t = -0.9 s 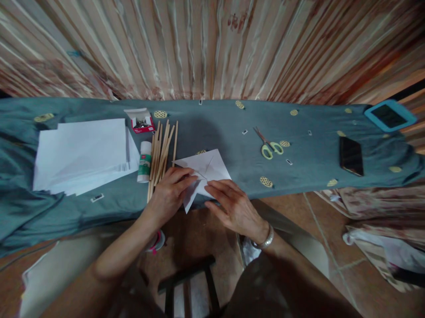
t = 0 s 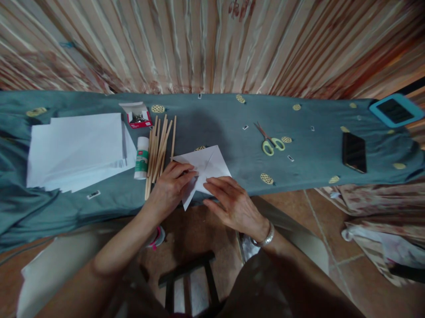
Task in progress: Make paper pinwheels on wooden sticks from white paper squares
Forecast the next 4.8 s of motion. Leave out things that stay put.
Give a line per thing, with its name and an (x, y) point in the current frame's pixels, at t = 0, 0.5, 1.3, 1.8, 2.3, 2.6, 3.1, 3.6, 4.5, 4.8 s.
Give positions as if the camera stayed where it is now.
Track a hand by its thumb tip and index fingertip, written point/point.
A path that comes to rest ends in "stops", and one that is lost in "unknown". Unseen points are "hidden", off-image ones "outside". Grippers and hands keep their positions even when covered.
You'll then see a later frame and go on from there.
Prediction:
white paper pinwheel: (202, 173) (202, 174) (201, 173) (200, 173) (199, 171) (199, 173) (202, 174) (208, 171) (211, 170) (212, 169)
left hand: (190, 178)/(200, 174) (192, 179)/(200, 176) (193, 180)/(200, 177) (193, 180)/(200, 178) (193, 179)/(199, 172) (189, 178)/(194, 167) (186, 180)/(189, 164) (185, 166)/(192, 144) (204, 176)/(211, 175) (204, 180)/(212, 181)
right hand: (206, 203)/(201, 187) (205, 203)/(202, 187) (203, 203)/(203, 181) (198, 197)/(201, 179) (190, 196)/(195, 180) (194, 190)/(197, 180) (219, 155)/(218, 142) (232, 151)/(232, 142) (231, 194)/(218, 184) (226, 192)/(218, 187)

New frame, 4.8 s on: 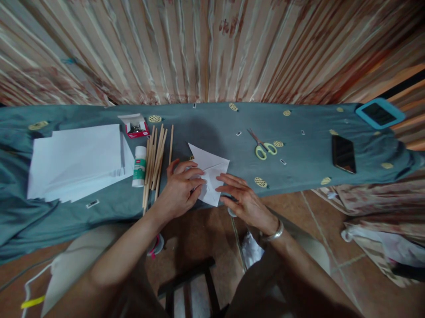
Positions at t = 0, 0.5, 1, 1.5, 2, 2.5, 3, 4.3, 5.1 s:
white paper pinwheel: (207, 175) (206, 172) (204, 171) (203, 171) (203, 170) (203, 171) (204, 169) (201, 173) (199, 174)
left hand: (200, 186)/(208, 186) (202, 186)/(210, 179) (192, 174)/(199, 168) (193, 175)/(199, 169) (197, 175)/(202, 170) (203, 177)/(204, 173) (203, 174)/(206, 176) (198, 177)/(203, 177) (196, 176)/(198, 167)
right hand: (222, 197)/(214, 192) (216, 186)/(210, 185) (213, 177)/(208, 176) (210, 173)/(207, 169) (209, 173)/(206, 169) (209, 172)/(206, 170) (209, 180)/(204, 179) (206, 181)/(202, 180) (205, 181)/(199, 178)

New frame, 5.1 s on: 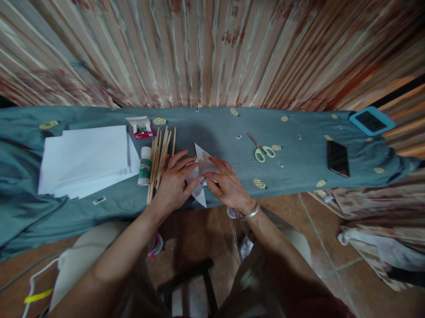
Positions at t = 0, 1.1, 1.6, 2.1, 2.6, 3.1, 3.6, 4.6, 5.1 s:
white paper pinwheel: (201, 174) (206, 168) stops
left hand: (199, 176)/(201, 167) (187, 177)/(185, 154) (188, 159)/(189, 143) (203, 172)/(208, 171) (205, 175)/(210, 173) stops
right hand: (207, 181)/(201, 178) (225, 166)/(222, 156) (232, 178)/(227, 171) (227, 194)/(218, 179) (223, 196)/(217, 184) (220, 195)/(216, 186) (222, 184)/(217, 185) (215, 170)/(211, 171) (214, 170)/(211, 174)

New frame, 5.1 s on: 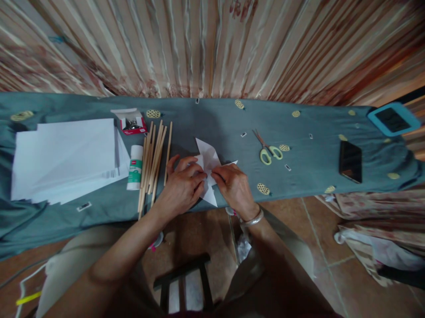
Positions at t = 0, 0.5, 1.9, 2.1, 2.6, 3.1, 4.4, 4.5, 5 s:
right hand: (213, 173)/(210, 177) (215, 174)/(210, 177) (215, 174)/(212, 179) (214, 176)/(211, 181) (227, 162)/(224, 155) (209, 162)/(216, 146) (204, 167)/(203, 159) (203, 165)/(203, 156) (207, 167)/(205, 154)

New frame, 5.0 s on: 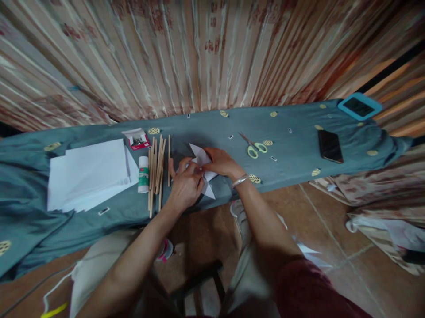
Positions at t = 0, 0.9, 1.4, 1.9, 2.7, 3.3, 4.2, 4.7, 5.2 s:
white paper pinwheel: (202, 170) (202, 170) (201, 170) (202, 171) (199, 172) (200, 173) (198, 163) (194, 168) (192, 170)
left hand: (202, 178)/(207, 176) (201, 185)/(206, 176) (200, 184)/(205, 175) (200, 182)/(205, 176) (196, 183)/(202, 176) (196, 184)/(201, 177) (167, 162)/(166, 155) (185, 166)/(192, 166) (191, 170)/(191, 169)
right hand: (203, 167)/(201, 157) (203, 167)/(201, 163) (203, 168)/(201, 163) (204, 168)/(202, 163) (201, 171)/(197, 162) (200, 175)/(195, 159) (199, 166)/(198, 145) (196, 171)/(194, 148) (193, 175)/(191, 152)

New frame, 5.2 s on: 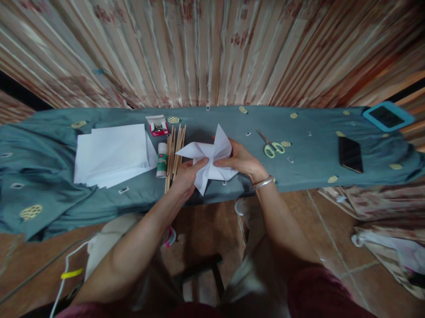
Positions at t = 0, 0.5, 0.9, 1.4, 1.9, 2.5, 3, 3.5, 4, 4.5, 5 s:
white paper pinwheel: (211, 160) (210, 161) (210, 161) (210, 160) (211, 160) (210, 160) (209, 159) (209, 159) (209, 159) (205, 151) (201, 145)
left hand: (212, 159)/(209, 159) (211, 160)/(209, 160) (212, 163)/(208, 163) (211, 163)/(207, 163) (212, 163)/(208, 163) (211, 162)/(208, 163) (211, 163)/(208, 162) (210, 162)/(207, 162) (212, 162)/(207, 163) (206, 153)/(202, 152) (202, 148)/(198, 150)
right hand: (213, 164)/(211, 143) (211, 164)/(209, 142) (211, 165)/(210, 143) (216, 161)/(214, 145) (214, 160)/(214, 146) (210, 163)/(210, 145) (210, 161)/(211, 145) (211, 160)/(211, 144) (209, 161)/(211, 146) (226, 150)/(230, 132) (208, 168)/(204, 167)

